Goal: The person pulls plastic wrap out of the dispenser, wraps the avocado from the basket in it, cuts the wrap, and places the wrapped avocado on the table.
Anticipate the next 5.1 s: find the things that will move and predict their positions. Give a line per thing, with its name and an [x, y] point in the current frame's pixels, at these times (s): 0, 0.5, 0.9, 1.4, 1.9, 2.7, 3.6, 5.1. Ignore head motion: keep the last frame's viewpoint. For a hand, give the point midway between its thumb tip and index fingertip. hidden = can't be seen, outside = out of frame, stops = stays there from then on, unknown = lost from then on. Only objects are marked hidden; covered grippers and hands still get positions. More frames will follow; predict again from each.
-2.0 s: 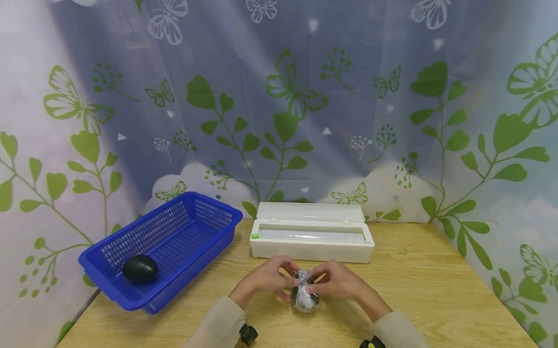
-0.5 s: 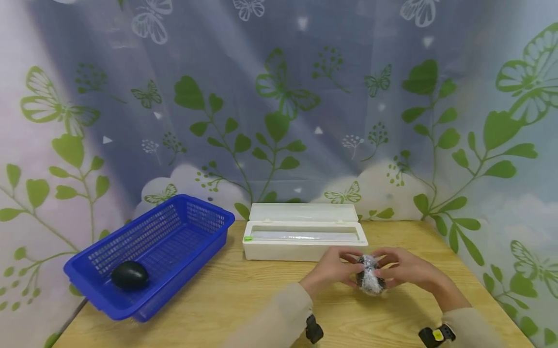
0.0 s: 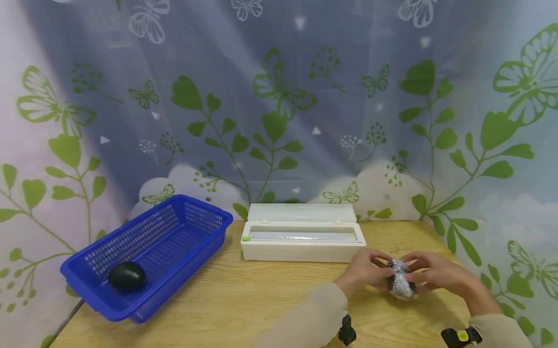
plastic-wrapped avocado: [400, 281] [409, 286] [412, 286] [412, 286] [405, 286] stops
left hand: [388, 261] [397, 266] [402, 267] [395, 264] [377, 253] [271, 227] [261, 234] [263, 218]
right hand: [396, 263] [407, 266] [411, 266] [415, 263] [408, 246] [353, 230] [337, 230] [341, 223]

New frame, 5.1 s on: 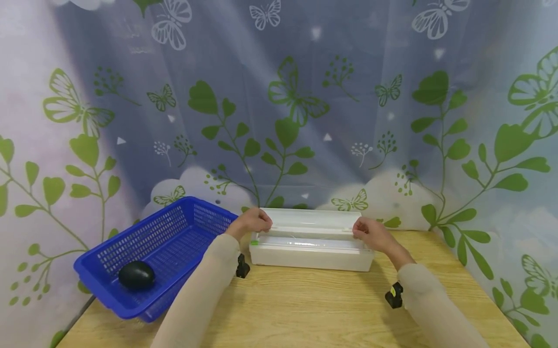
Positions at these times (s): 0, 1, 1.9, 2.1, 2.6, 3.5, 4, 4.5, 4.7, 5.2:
clear plastic wrap sheet: [311, 237] [313, 229] [314, 222] [314, 219] [315, 214] [315, 203] [316, 199] [318, 194] [318, 191] [318, 188]
left hand: [271, 222] [269, 213] [268, 199] [268, 195] [266, 186] [265, 168] [263, 159] [262, 150] [262, 146] [260, 140]
right hand: [350, 229] [356, 217] [360, 203] [361, 199] [363, 189] [369, 170] [371, 161] [377, 152] [378, 149] [383, 143]

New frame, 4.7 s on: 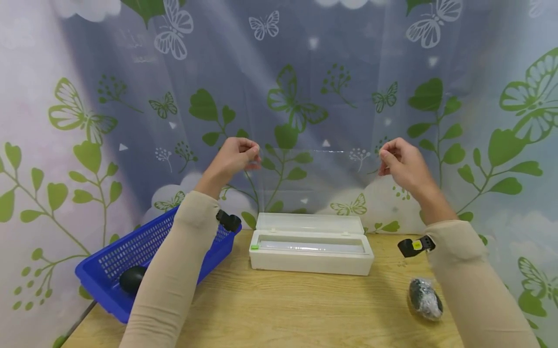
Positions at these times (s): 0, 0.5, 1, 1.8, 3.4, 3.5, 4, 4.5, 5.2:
clear plastic wrap sheet: [316, 195] [316, 192] [318, 196] [321, 217] [315, 289] [313, 296] [313, 302] stops
left hand: [261, 152] [259, 145] [259, 153] [259, 191] [255, 312] [255, 328] [252, 347] outside outside
right hand: [375, 154] [379, 148] [385, 161] [389, 204] [377, 314] [375, 328] outside unknown

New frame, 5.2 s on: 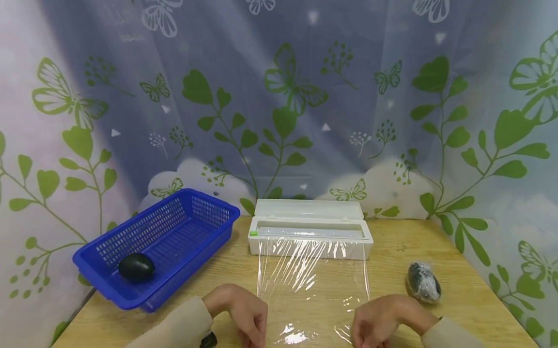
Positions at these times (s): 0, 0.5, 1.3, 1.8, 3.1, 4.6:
dark green avocado: [137, 267] [137, 267] [137, 267] [137, 267] [137, 267] [161, 249]
left hand: [258, 338] [264, 331] [262, 293] [245, 269] [160, 252] [167, 238]
right hand: [365, 344] outside [354, 307] [359, 242] [359, 226] [358, 226]

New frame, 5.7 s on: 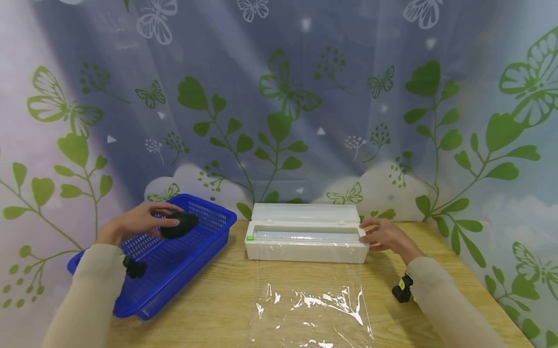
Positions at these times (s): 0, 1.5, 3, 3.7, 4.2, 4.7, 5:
dark green avocado: [179, 225] [259, 258] [302, 295] [308, 303] [310, 306] stops
left hand: [185, 215] [261, 250] [304, 284] [309, 292] stops

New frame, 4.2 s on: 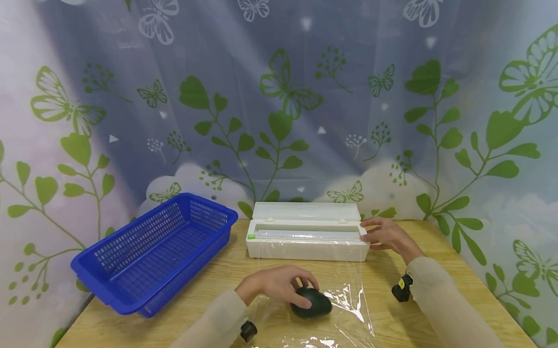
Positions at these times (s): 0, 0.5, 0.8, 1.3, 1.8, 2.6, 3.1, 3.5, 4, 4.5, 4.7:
left hand: [312, 291] [313, 292] [313, 292] [312, 293] [305, 287] [277, 290] [264, 308] [257, 325] [253, 336] [250, 340] [248, 340]
right hand: [356, 228] [357, 228] [356, 228] [356, 228] [357, 228] [357, 236] [354, 274] [356, 304] [360, 339] outside [364, 337]

